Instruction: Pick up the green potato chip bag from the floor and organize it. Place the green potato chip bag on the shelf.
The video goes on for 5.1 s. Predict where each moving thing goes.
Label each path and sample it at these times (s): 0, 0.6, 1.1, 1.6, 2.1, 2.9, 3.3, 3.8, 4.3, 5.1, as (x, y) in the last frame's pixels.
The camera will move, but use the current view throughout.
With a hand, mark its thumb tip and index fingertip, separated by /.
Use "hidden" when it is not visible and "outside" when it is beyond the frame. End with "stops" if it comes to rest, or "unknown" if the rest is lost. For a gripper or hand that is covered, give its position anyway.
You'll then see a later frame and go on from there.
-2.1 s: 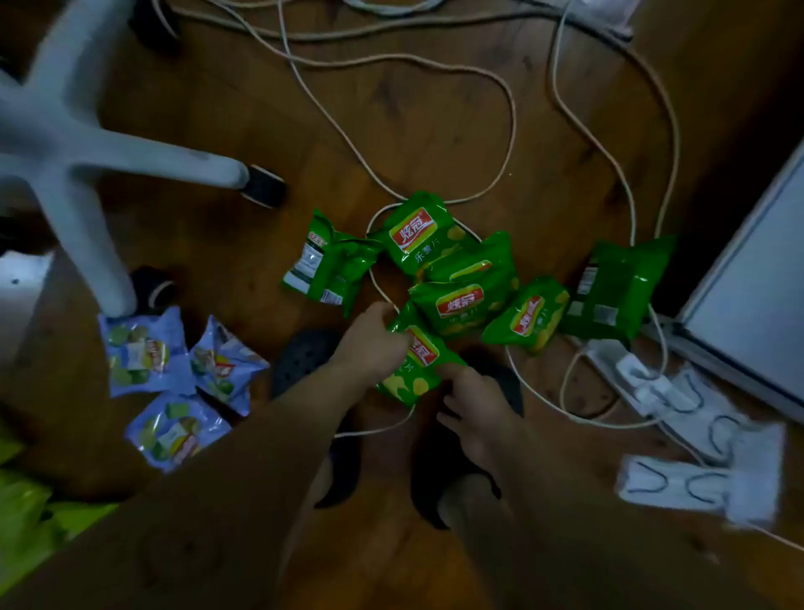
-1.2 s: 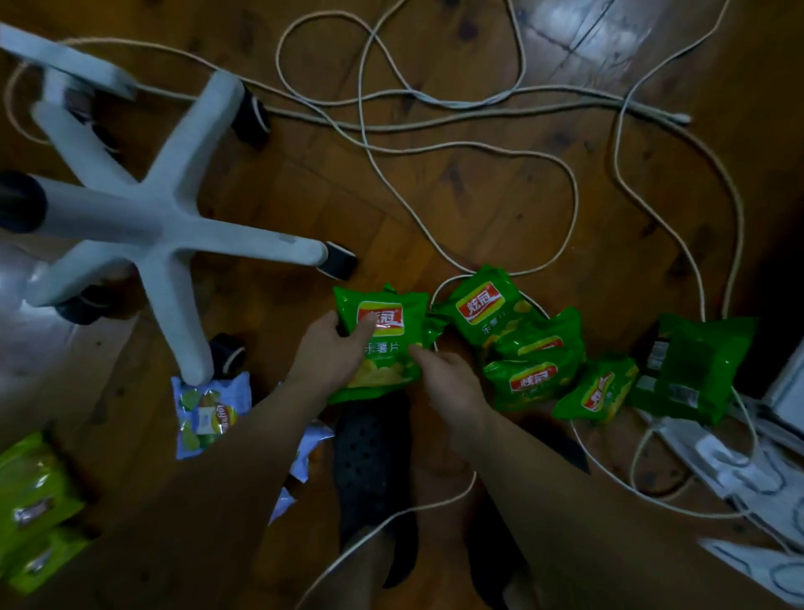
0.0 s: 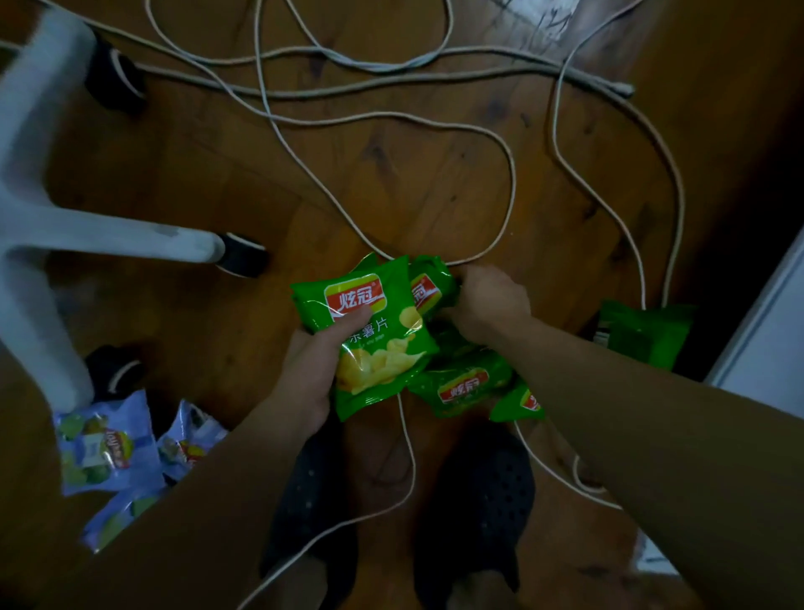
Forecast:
green potato chip bag: (368, 335) (416, 333) (377, 384) (358, 413) (356, 454) (411, 499) (481, 546) (474, 534) (439, 496) hidden
green potato chip bag: (462, 337) (457, 233) (378, 290) (365, 332) (368, 349) (425, 409) (489, 425) (489, 430) (450, 397) hidden
green potato chip bag: (462, 384) (462, 384) (462, 384) (457, 341) (559, 321) (491, 414) (575, 433) (581, 345) (601, 333) outside
green potato chip bag: (521, 402) (521, 402) (521, 402) (521, 402) (521, 402) hidden hidden hidden hidden outside
green potato chip bag: (643, 335) (643, 335) (643, 335) (643, 335) (643, 335) (643, 335) (643, 335) (625, 338) (653, 338) outside
left hand: (383, 315)/(358, 310) (386, 199)/(391, 244) (400, 309)/(357, 258) (370, 348)/(344, 287) (385, 380)/(329, 283) (453, 452)/(369, 332) (549, 505)/(441, 337) (507, 432)/(461, 356) (460, 408)/(429, 354) unknown
right hand: (434, 306)/(456, 287) (471, 230)/(468, 212) (490, 263)/(475, 277) (440, 358)/(459, 324) (576, 326)/(691, 223) (484, 395)/(501, 361) (593, 430)/(604, 422) (611, 344)/(625, 358) (630, 331)/(640, 350) outside

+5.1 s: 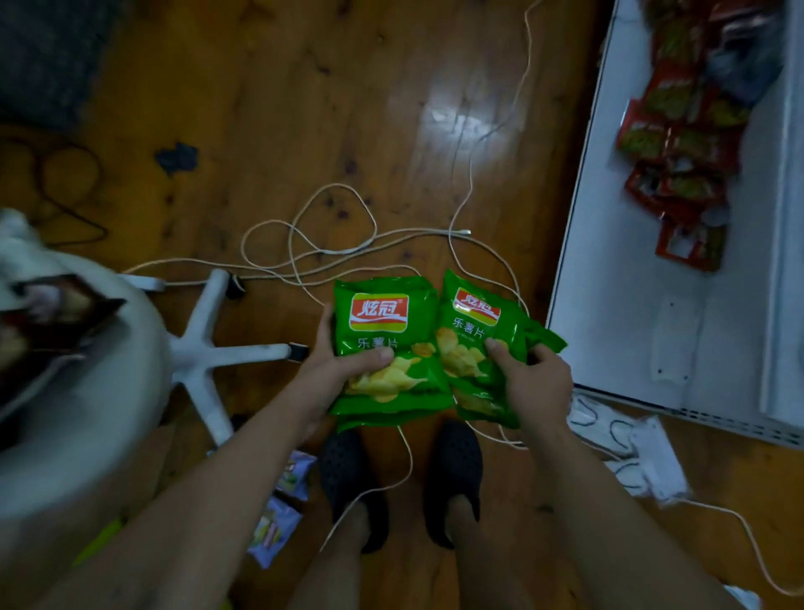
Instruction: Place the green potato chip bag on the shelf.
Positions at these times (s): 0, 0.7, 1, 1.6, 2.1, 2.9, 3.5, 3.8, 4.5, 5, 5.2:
green potato chip bag: (484, 402) (500, 271) hidden hidden hidden hidden hidden hidden hidden hidden hidden
green potato chip bag: (538, 342) outside hidden hidden hidden hidden hidden hidden hidden hidden hidden
right hand: (488, 339)/(501, 352) outside unknown

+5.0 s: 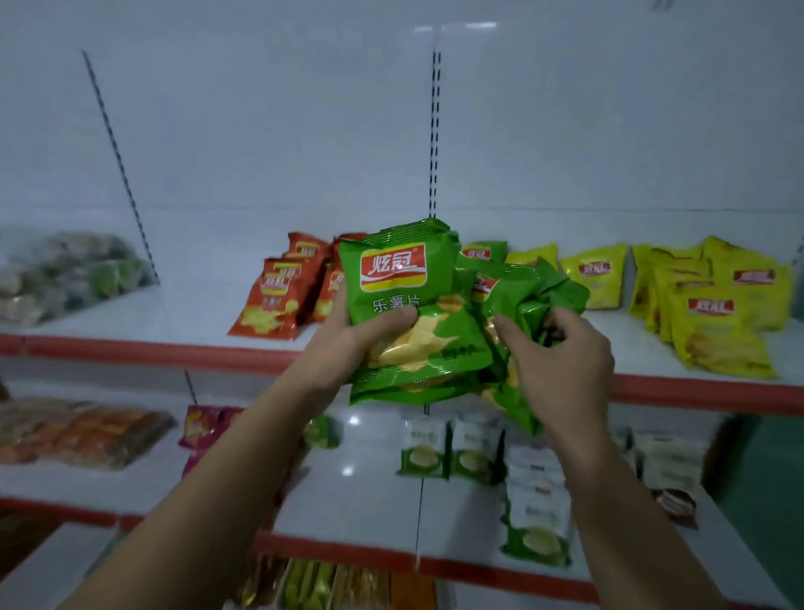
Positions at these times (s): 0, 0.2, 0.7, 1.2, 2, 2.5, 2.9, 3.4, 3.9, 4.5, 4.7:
green potato chip bag: (415, 386) (438, 318) (419, 290) (444, 299) (460, 311) (475, 310) stops
green potato chip bag: (411, 306) (437, 238) (399, 225) (420, 234) (455, 250) (463, 245) (441, 227) (441, 248) stops
green potato chip bag: (496, 314) (508, 258) (510, 256) (535, 263) (537, 274) (545, 275) stops
green potato chip bag: (513, 400) (523, 330) (530, 300) (562, 302) (571, 306) (579, 309) stops
green potato chip bag: (553, 296) (562, 234) (563, 235) (587, 239) (581, 243) (595, 244) stops
left hand: (417, 321)/(395, 282) (436, 261)/(416, 234) (414, 250)/(400, 239) (439, 255)/(425, 248) (451, 266)/(437, 274) (453, 257)/(440, 268) (434, 249)/(422, 237) (427, 274)/(394, 222) (439, 262)/(448, 233) (456, 225)/(435, 244) (457, 220)/(437, 239)
right hand: (497, 314)/(530, 349) (511, 255)/(548, 286) (532, 246)/(558, 263) (556, 251)/(588, 258) (552, 258)/(591, 266) (563, 259)/(604, 268) (570, 264)/(614, 271) (568, 263)/(606, 270) stops

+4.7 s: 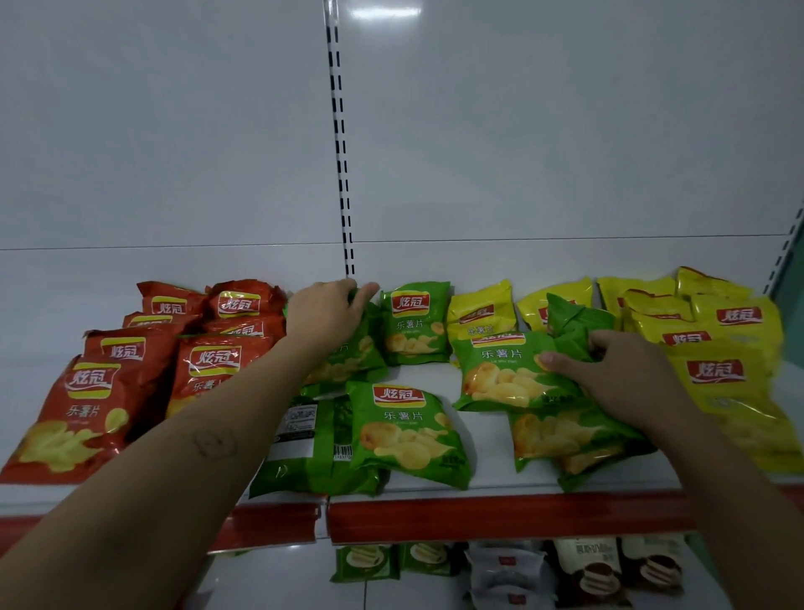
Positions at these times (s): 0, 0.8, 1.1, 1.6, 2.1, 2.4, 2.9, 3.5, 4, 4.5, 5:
green potato chip bag: (407, 431) (407, 431) (407, 431) (406, 430) (422, 345) (435, 328) (418, 337) (426, 338) stops
green potato chip bag: (342, 350) (341, 363) (333, 387) (333, 387) (333, 387) (333, 387) (333, 387) (333, 387) (342, 367) (336, 359) (340, 350)
green potato chip bag: (509, 371) (506, 373) (514, 368) (523, 364) (551, 364) (558, 361) (550, 367) (555, 369) (542, 376) stops
green potato chip bag: (563, 431) (561, 433) (561, 425) (573, 422) (600, 426) (607, 425) (603, 433) (608, 435) (596, 439) stops
green potato chip bag: (578, 322) (570, 324) (575, 326) (590, 324) (616, 328) (626, 323) (621, 326) (624, 329) (608, 332) stops
left hand: (375, 281)/(350, 305) (381, 311)/(370, 289) (408, 376)/(399, 355) (393, 382)/(388, 386) (411, 299)/(404, 295) (418, 294)/(411, 288) (402, 294)/(397, 291) (404, 300)/(400, 260) (343, 347)/(334, 313) (334, 327)/(335, 305) (335, 328)/(347, 295)
right hand: (538, 353)/(592, 374) (530, 353)/(585, 374) (537, 347)/(600, 365) (552, 347)/(613, 368) (581, 349)/(622, 377) (585, 347)/(624, 372) (580, 351)/(603, 370) (583, 354)/(613, 375) (569, 358)/(626, 380) (566, 358)/(590, 376) (567, 360)/(590, 377)

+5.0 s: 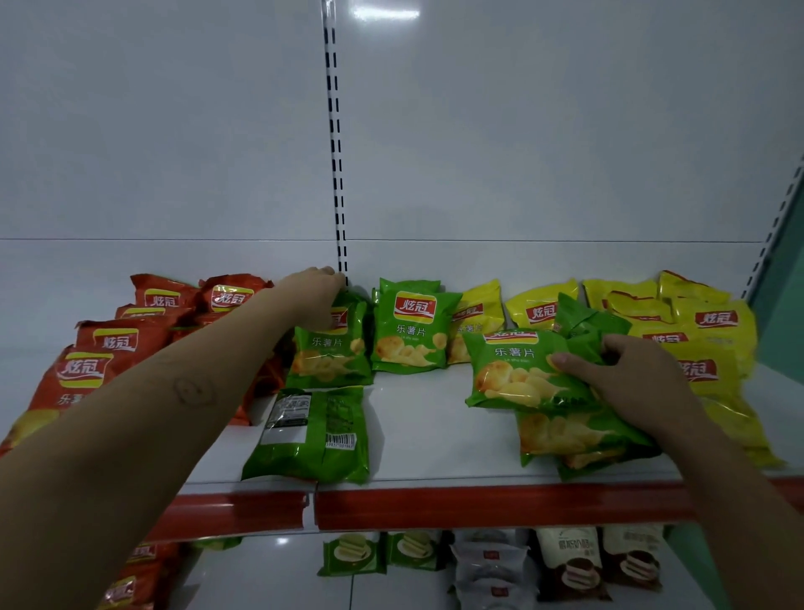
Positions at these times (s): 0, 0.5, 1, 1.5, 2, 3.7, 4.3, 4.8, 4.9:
green potato chip bag: (310, 435) (310, 435) (310, 435) (310, 435) (310, 435) (310, 435) (317, 382) (322, 359) (339, 374)
green potato chip bag: (523, 370) (523, 370) (521, 371) (516, 372) (505, 373) (508, 361) (474, 364) stops
green potato chip bag: (572, 430) (568, 430) (568, 432) (564, 431) (556, 429) (562, 416) (527, 418) (531, 425) (530, 425)
green potato chip bag: (588, 323) (584, 323) (581, 324) (577, 325) (564, 323) (566, 318) (518, 307) (526, 315) (523, 315)
left hand: (327, 322)/(340, 290) (334, 312)/(351, 280) (348, 320)/(351, 282) (347, 377)/(367, 287) (349, 361)/(372, 286) (352, 429)/(367, 380) (298, 364)/(315, 327) (303, 352)/(329, 305) (312, 369)/(325, 339)
right hand: (550, 355)/(572, 372) (547, 355)/(567, 368) (543, 354)/(569, 370) (540, 357)/(568, 375) (526, 354)/(584, 370) (534, 339)/(597, 352) (490, 337)/(554, 344) (495, 345)/(558, 352) (497, 342)/(560, 348)

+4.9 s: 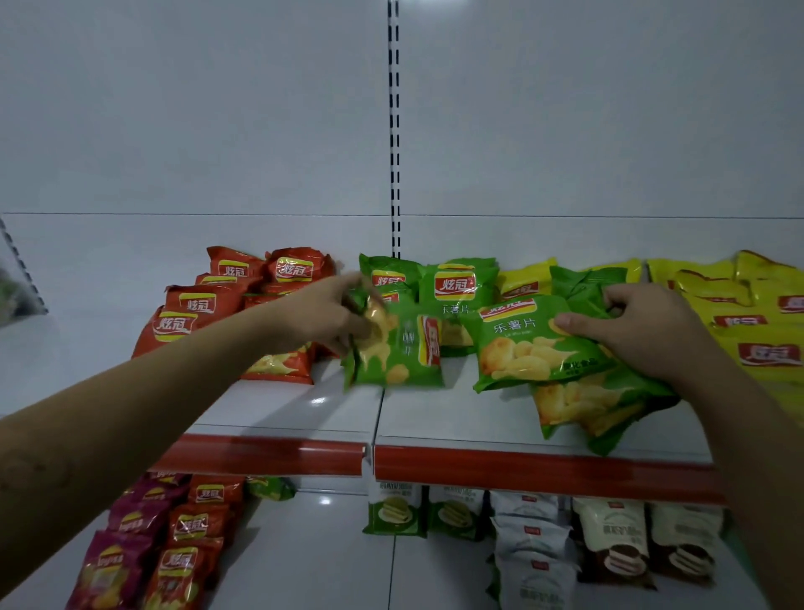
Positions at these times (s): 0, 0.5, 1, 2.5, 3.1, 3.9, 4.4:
green potato chip bag: (396, 342) (400, 398) (385, 330) (381, 353) (381, 353) (388, 342) (375, 333)
green potato chip bag: (533, 341) (535, 349) (550, 346) (509, 379) (461, 322) (463, 334) (463, 334)
green potato chip bag: (587, 399) (589, 406) (603, 406) (604, 381) (621, 386) (625, 386) (618, 385)
green potato chip bag: (585, 289) (585, 297) (613, 297) (614, 286) (650, 301) stops
left hand: (372, 335)/(384, 308) (395, 376)/(465, 359) (404, 320)/(395, 290) (495, 345)/(459, 342) (468, 300)/(441, 274) (392, 316)/(375, 289) (372, 317)/(373, 289)
right hand: (555, 315)/(624, 323) (555, 327)/(624, 335) (577, 327)/(648, 340) (576, 326)/(632, 352) (614, 334)/(662, 362) (617, 336)/(674, 364) (611, 336)/(657, 364)

